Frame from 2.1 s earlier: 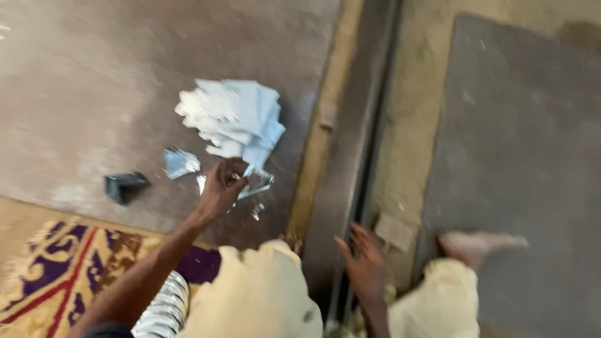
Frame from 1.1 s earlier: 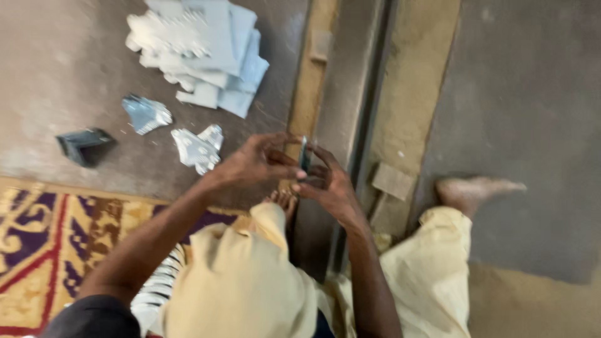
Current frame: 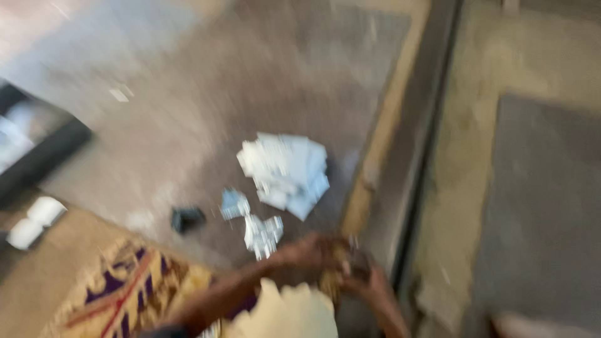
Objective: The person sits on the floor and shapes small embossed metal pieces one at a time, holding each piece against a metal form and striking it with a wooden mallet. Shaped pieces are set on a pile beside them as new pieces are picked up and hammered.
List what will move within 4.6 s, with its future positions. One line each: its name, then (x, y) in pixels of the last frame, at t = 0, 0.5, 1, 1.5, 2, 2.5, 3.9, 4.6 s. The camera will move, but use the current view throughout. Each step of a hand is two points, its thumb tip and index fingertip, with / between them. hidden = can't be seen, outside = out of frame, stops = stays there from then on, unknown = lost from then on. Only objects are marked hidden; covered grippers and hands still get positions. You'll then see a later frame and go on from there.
wooden mallet: (441, 311) (441, 311) (441, 311) (441, 311) (441, 311) (441, 311) (463, 301) (444, 227)
embossed triangular metal piece: (355, 261) (367, 271) (355, 268) (345, 270) (358, 274) (370, 279) (403, 239) (404, 239)
embossed triangular metal piece: hidden (357, 265) (325, 247) (335, 255) stops
left hand: (344, 270)/(353, 247) (352, 279)/(356, 249) (320, 242)/(318, 234) (337, 264)/(337, 254) (347, 259)/(353, 256) (357, 270)/(358, 266) (388, 230)/(385, 233) (389, 228)/(385, 228)
right hand: (342, 273)/(350, 248) (354, 292)/(361, 260) (345, 287)/(367, 259) (343, 293)/(365, 258) (360, 300)/(377, 274) (372, 303)/(389, 281) outside (427, 300)/(415, 316)

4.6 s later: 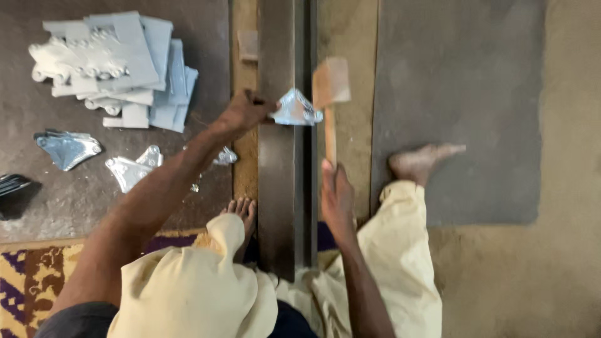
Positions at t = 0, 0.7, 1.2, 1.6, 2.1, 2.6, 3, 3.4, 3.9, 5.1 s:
wooden mallet: (332, 83) (505, 138) (351, 97) (381, 72) (338, 104) (351, 166) (337, 169) (337, 169) (337, 169) (349, 164)
embossed triangular metal piece: (296, 110) (297, 110) (296, 110) (297, 110) (294, 109) (296, 114) (291, 128) (292, 135) (289, 132) (288, 115)
left hand: (277, 103)/(274, 104) (279, 107)/(277, 113) (280, 105)/(278, 109) (282, 104)/(278, 109) (278, 105)/(274, 110) (289, 111)/(282, 114) (288, 123)/(278, 127) (288, 130)/(281, 133) (287, 127)/(275, 128) (282, 112)/(275, 114)
right hand: (328, 165)/(321, 182) (367, 197)/(351, 204) (342, 184)/(341, 188) (344, 166)/(340, 172) (330, 176)/(326, 190) (346, 204)/(349, 213) (302, 114)/(305, 117) (300, 125)/(302, 130) (296, 123)/(297, 126) (339, 208)/(340, 212)

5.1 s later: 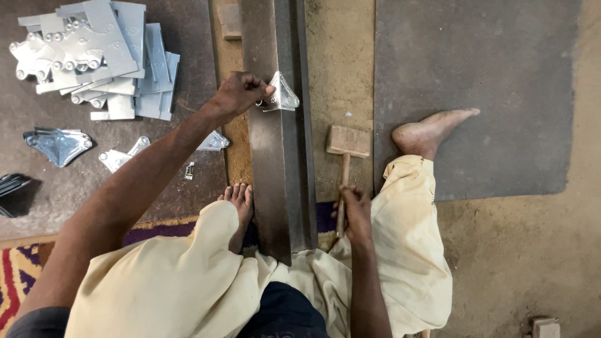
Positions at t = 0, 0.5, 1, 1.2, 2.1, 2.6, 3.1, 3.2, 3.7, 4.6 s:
wooden mallet: (348, 142) (397, 91) (351, 73) (491, 73) (351, 134) (537, 99) (460, 91) (472, 94) (350, 136) (344, 139)
embossed triangular metal piece: (280, 94) (280, 95) (278, 92) (280, 95) (274, 86) (278, 92) (280, 94) (281, 101) (293, 102) (254, 163)
left hand: (272, 91)/(266, 94) (271, 91)/(266, 98) (271, 89)/(264, 94) (275, 91)/(267, 96) (284, 94)/(274, 86) (268, 89)/(267, 95) (272, 95)/(267, 101) (273, 102)/(268, 108) (280, 124)/(270, 122) (252, 149)/(253, 141)
right hand: (341, 187)/(343, 192) (349, 170)/(330, 184) (346, 154)/(335, 171) (374, 155)/(355, 163) (338, 198)/(329, 216) (427, 198)/(392, 202) (377, 170)/(354, 178) (369, 167)/(348, 178) (339, 184)/(340, 196) (269, 168)/(265, 159)

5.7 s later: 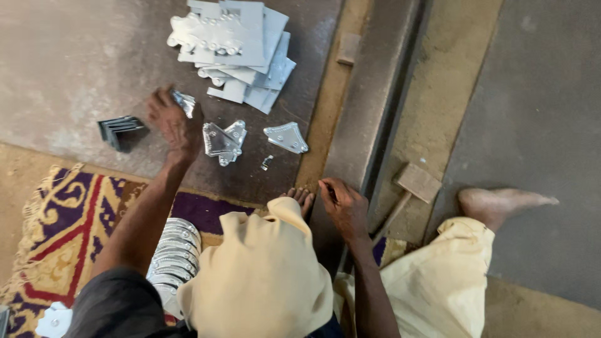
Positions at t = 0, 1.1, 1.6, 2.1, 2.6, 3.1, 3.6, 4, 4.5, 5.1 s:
wooden mallet: (418, 183) (419, 183) (450, 163) outside (490, 98) (430, 94) outside (521, 130) outside (429, 179)
embossed triangular metal piece: (286, 137) (377, 125) (384, 120) stops
left hand: (205, 108)/(180, 88) (359, 114)/(360, 112) (367, 111)/(362, 115) (367, 111)/(363, 114) (366, 112)/(363, 115) (369, 113)/(364, 116) (366, 113)/(362, 116) (367, 112)/(362, 114) (373, 112)/(368, 115) (379, 113)/(368, 116)
right hand: (321, 184)/(326, 180) (380, 228)/(388, 234) (407, 216)/(395, 229) (456, 207)/(432, 203) (434, 198)/(411, 208) (395, 186)/(386, 205) (482, 258)/(450, 245) (426, 218)/(411, 224) (449, 205)/(433, 203) (407, 227)/(393, 243)

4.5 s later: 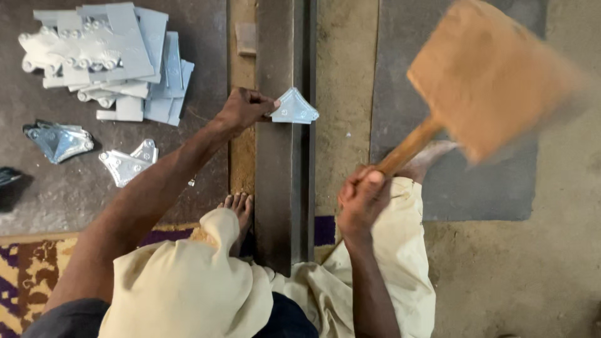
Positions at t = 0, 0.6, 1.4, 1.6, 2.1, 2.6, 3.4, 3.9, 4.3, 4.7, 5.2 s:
wooden mallet: (493, 80) (352, 151) (336, 167) (336, 167) (349, 161) (352, 159) (406, 114) (341, 105) (353, 145) (354, 151) (524, 185)
embossed triangular metal piece: (294, 107) (296, 107) (290, 130) (285, 132) (292, 123) (292, 114) (292, 119) (293, 125) (305, 125) (286, 107) (290, 110)
left hand: (281, 101)/(279, 105) (289, 100)/(280, 106) (291, 125)/(281, 131) (294, 121)/(285, 122) (286, 117)/(279, 123) (285, 108)/(278, 114) (284, 115)/(275, 121) (286, 117)/(277, 121) (292, 135)/(319, 127) (294, 111)/(281, 107) (285, 107)/(277, 116)
right hand: (364, 173)/(354, 175) (343, 201)/(336, 220) (297, 120)/(299, 129) (296, 119)/(295, 125) (332, 187)/(347, 189) (349, 200)/(340, 214) (364, 187)/(345, 196) (333, 172)/(326, 188) (336, 205)/(329, 223) (335, 212)/(326, 231) (382, 209)/(360, 209)

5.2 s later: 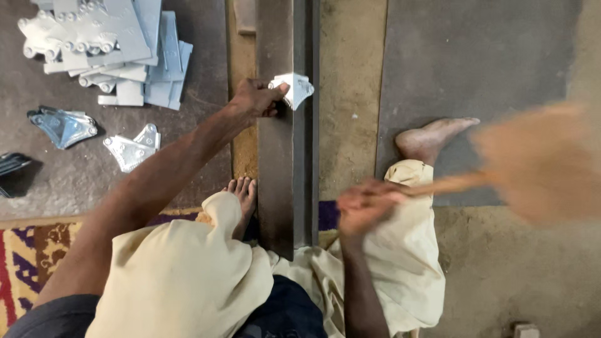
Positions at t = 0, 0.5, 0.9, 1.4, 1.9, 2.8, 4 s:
wooden mallet: (543, 164) (323, 76) (351, 129) (351, 141) (350, 140) (350, 140) (344, 141)
embossed triangular metal piece: (293, 89) (287, 89) (271, 97) (198, 130) (108, 129) (58, 125) (58, 125)
small stack of embossed metal pieces: (127, 152) (127, 152) (127, 152) (127, 152) (127, 152) (127, 150) (256, 144)
left hand: (288, 87)/(281, 97) (291, 86)/(283, 95) (267, 96)/(262, 90) (208, 143)/(190, 124) (106, 131)/(101, 134) (148, 146)/(103, 153) (255, 140)/(257, 123)
right hand: (387, 192)/(365, 192) (337, 153)/(328, 175) (342, 182)/(336, 202) (333, 197)/(332, 211) (332, 194)/(333, 212) (330, 196)/(330, 207) (248, 171)/(278, 121)

